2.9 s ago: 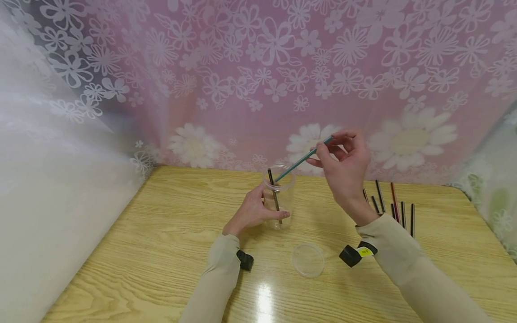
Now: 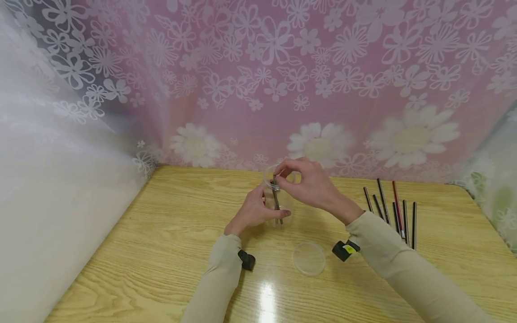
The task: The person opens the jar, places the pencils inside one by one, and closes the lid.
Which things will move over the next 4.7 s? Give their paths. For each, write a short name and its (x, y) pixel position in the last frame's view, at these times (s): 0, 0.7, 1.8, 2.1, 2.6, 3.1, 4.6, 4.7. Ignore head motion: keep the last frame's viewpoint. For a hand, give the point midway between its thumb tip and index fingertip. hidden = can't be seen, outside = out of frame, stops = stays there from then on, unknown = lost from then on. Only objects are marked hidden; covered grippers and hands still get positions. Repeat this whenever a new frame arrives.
black striped pencil with white eraser: (369, 202) (369, 202) (369, 202) (369, 202) (369, 202) (371, 220) (357, 178) (356, 176)
right hand: (281, 178) (303, 161) (366, 173) (372, 178) (366, 187) (367, 191) (384, 155) (386, 153)

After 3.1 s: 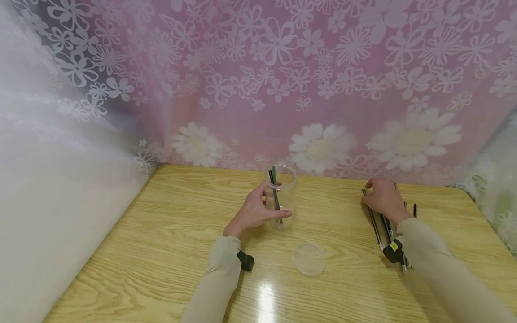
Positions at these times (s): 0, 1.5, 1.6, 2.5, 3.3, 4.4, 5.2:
black striped pencil with white eraser: (373, 221) (363, 178) (363, 176) (362, 155) (328, 148) (296, 164) (284, 179)
right hand: (368, 192) (386, 156) (388, 155) (402, 138) (365, 129) (316, 146) (299, 156)

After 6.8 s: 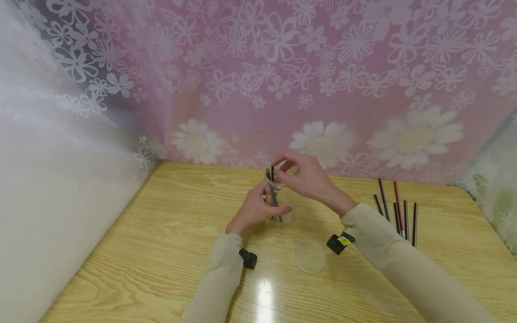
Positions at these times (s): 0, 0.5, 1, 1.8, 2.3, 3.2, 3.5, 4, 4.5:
dark striped pencil: (380, 207) (380, 207) (380, 207) (380, 207) (380, 207) (386, 226) (384, 220) (376, 209) (373, 197)
right hand: (279, 170) (291, 159) (329, 165) (377, 184) (379, 197) (379, 191) (382, 182) (387, 176) (396, 174)

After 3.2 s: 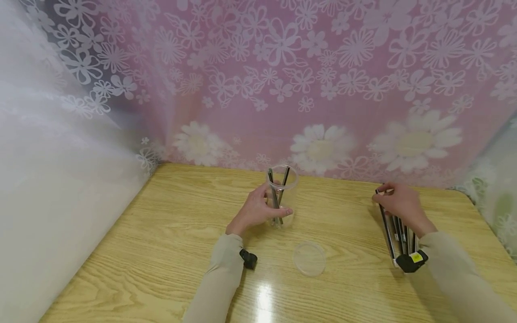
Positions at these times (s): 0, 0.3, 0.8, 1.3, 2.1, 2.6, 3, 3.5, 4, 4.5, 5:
dark striped pencil: (386, 228) (385, 221) (377, 210) (374, 198) (371, 175) (367, 164) (355, 159) (333, 159) (315, 160) (302, 164) (293, 169)
right hand: (379, 194) (382, 185) (387, 179) (396, 176) (408, 163) (407, 155) (397, 151) (366, 150) (343, 149) (325, 149) (313, 152)

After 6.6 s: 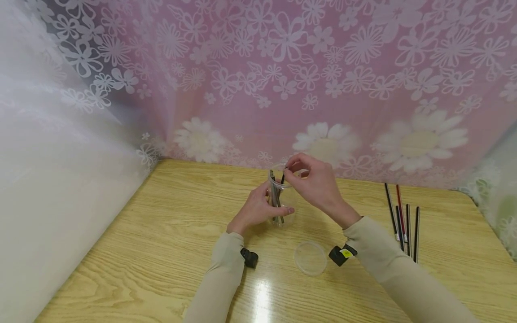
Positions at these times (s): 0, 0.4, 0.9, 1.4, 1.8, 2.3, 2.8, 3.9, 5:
black pencil with white eraser: (417, 237) (417, 237) (417, 237) (417, 237) (417, 237) (417, 237) (417, 237) (417, 237) (436, 249)
right hand: (290, 170) (288, 171) (284, 169) (287, 167) (315, 165) (356, 169) (392, 178) (427, 209) (426, 216)

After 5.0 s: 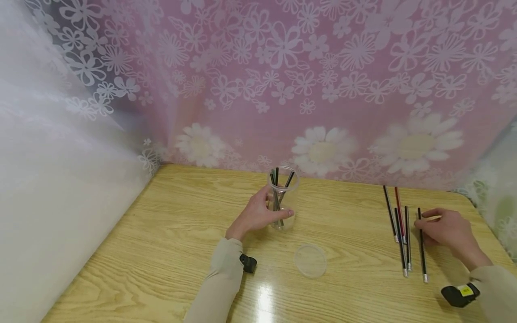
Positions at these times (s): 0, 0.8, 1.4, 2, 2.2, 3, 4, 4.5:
black pencil with white eraser: (422, 245) (415, 219) (400, 206) (384, 184) (376, 172) (346, 148) (303, 162) (288, 180)
right hand: (425, 217) (431, 192) (420, 183) (412, 165) (410, 156) (387, 135) (321, 144) (300, 160)

